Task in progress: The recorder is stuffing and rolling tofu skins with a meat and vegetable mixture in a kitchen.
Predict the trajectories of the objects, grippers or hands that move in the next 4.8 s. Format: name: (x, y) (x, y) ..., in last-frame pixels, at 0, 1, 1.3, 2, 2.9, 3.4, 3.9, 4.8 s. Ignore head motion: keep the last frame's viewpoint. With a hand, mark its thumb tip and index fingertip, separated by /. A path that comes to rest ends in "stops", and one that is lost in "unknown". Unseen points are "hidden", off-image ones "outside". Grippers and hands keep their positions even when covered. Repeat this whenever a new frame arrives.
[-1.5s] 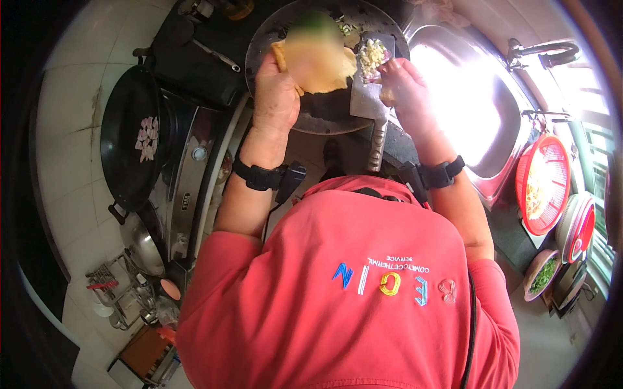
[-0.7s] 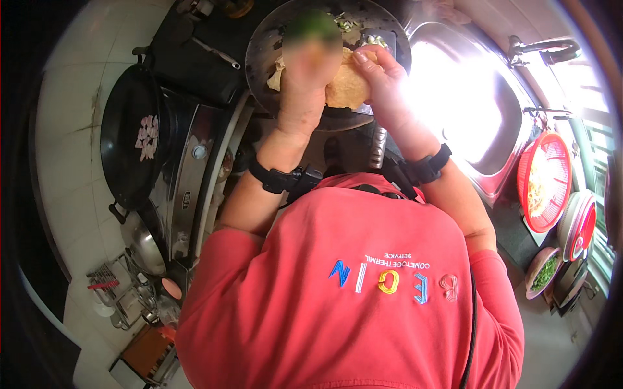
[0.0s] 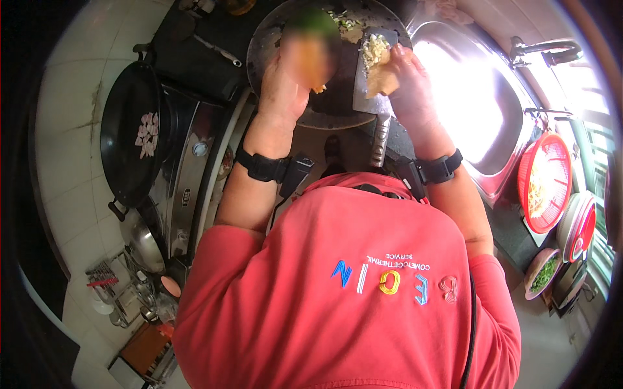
yellow tofu skin sheet: (311, 64) (350, 77) (347, 78) (374, 74) (322, 103) (254, 63) (276, 53) (260, 60)
yellow tofu skin sheet: hidden hidden hidden hidden hidden (286, 62) (308, 82) (342, 57)
left hand: (289, 38)/(310, 39) (345, 67)/(341, 64) (335, 62)/(340, 67) (293, 43)/(300, 45) (314, 74)/(329, 74) (258, 52)/(257, 51) (280, 55)/(273, 48) (316, 95)/(311, 78)
right hand: (402, 47)/(389, 50) (364, 60)/(355, 61) (368, 59)/(357, 62) (387, 47)/(382, 50) (333, 89)/(326, 67) (305, 62)/(290, 49) (321, 84)/(315, 74) (353, 50)/(348, 51)

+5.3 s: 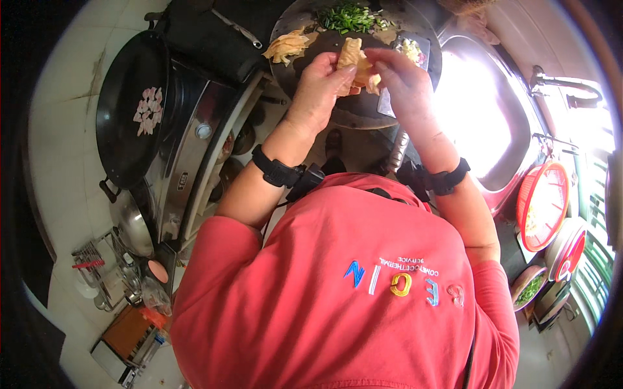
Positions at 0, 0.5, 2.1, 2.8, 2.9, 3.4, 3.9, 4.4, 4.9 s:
yellow tofu skin sheet: (355, 66) (356, 73) (377, 74) (342, 61) (349, 62) (374, 65) (381, 60) (379, 69) (349, 62)
left hand: (353, 64)/(354, 59) (355, 64)/(362, 63) (353, 54)/(362, 55) (330, 38)/(334, 35) (331, 37)/(334, 36) (354, 46)/(361, 43) (356, 48)/(361, 48) (374, 48)/(376, 46) (336, 28)/(339, 30)
right hand: (373, 65)/(364, 58) (373, 66)/(371, 61) (403, 60)/(395, 56) (430, 51)/(424, 51) (434, 53)/(423, 54) (387, 55)/(383, 55) (408, 58)/(401, 53) (394, 55)/(390, 52) (431, 50)/(427, 45)

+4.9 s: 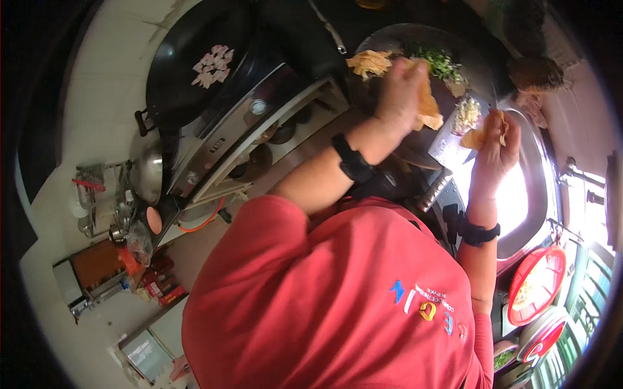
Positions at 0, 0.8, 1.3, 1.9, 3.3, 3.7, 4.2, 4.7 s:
yellow tofu skin sheet: (426, 100) (439, 115) (424, 123) (425, 87) (395, 83) stops
yellow tofu skin sheet: (419, 113) (419, 113) (419, 113) (419, 113) (419, 113) (413, 121) (437, 112) (431, 118)
left hand: (424, 66)/(424, 68) (439, 92)/(438, 86) (431, 124)/(429, 117) (360, 47)/(358, 47) (387, 102)/(391, 92) (401, 129)/(406, 109) (423, 135)/(414, 108) (425, 110)/(435, 103)
right hand: (494, 116)/(491, 111) (431, 114)/(431, 117) (427, 126)/(428, 121) (429, 77)/(431, 79) (418, 82)/(405, 68) (435, 123)/(432, 117) (451, 127)/(447, 120) (464, 138)/(454, 126)

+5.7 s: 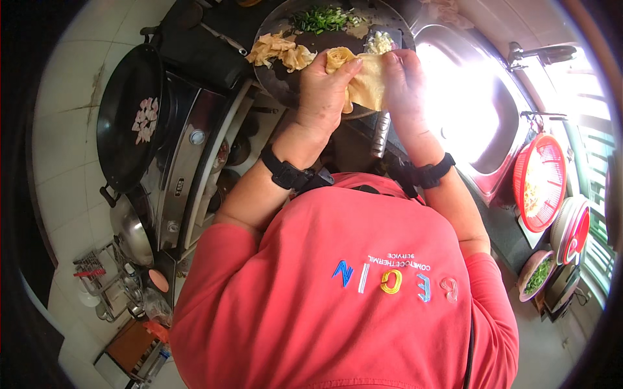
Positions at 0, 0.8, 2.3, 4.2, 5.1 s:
yellow tofu skin sheet: (364, 80) (354, 74) (323, 70) (360, 93) (364, 82)
left hand: (360, 63)/(355, 56) (344, 56)/(353, 53) (316, 45)/(323, 46) (346, 53)/(364, 48) (360, 58)/(365, 58)
right hand: (388, 56)/(386, 56) (358, 65)/(363, 53) (407, 43)/(406, 45) (350, 75)/(364, 67) (372, 62)/(372, 59)

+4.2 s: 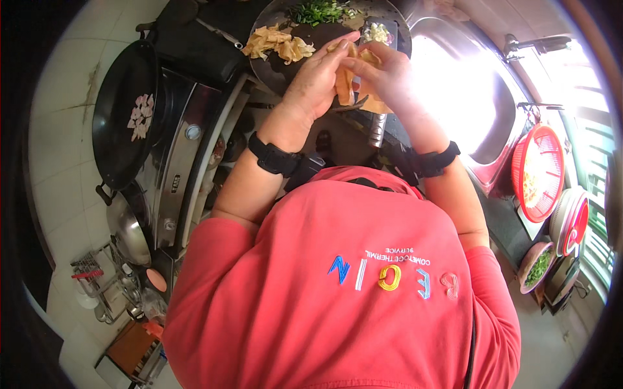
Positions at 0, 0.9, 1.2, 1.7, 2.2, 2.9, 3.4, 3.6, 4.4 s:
yellow tofu skin sheet: (356, 80) (360, 71) (360, 72) (389, 58) (355, 66) (366, 62) (361, 66) (356, 66) (367, 59)
left hand: (342, 42)/(360, 38) (356, 48)/(361, 47) (353, 42)/(357, 49) (297, 23)/(312, 28) (342, 33)/(360, 30) (355, 42)/(353, 40) (348, 38)/(350, 45) (350, 34)/(350, 40) (276, 25)/(283, 28)
right hand: (346, 64)/(360, 57) (368, 52)/(368, 49) (363, 54)/(365, 45) (398, 41)/(400, 35) (352, 50)/(358, 44) (369, 45)/(364, 42) (355, 49)/(357, 44) (354, 46)/(358, 38) (370, 37)/(375, 31)

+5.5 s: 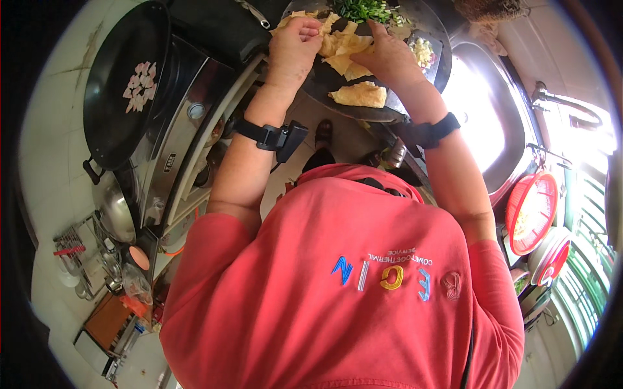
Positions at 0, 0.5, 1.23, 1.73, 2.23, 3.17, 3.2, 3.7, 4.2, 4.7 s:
yellow tofu skin sheet: (359, 95) (364, 95) (414, 63) (426, 82) (431, 85) (414, 80) (416, 81) (423, 86) (419, 80) (387, 59)
left hand: (321, 37)/(318, 22) (365, 98)/(362, 82) (405, 86)/(402, 66) (425, 85)/(419, 73) (426, 83)/(425, 71) (426, 71)/(428, 67) (426, 72)/(430, 68) (419, 67)/(428, 69) (426, 66)/(425, 59) (394, 41)/(404, 45)
right hand: (357, 53)/(374, 23) (367, 57)/(367, 35) (406, 81)/(413, 77) (447, 98)/(440, 79) (459, 91)/(452, 79) (482, 88)/(469, 81) (476, 86)/(463, 79) (453, 84)/(448, 79) (443, 76)/(443, 77) (474, 86)/(463, 85)

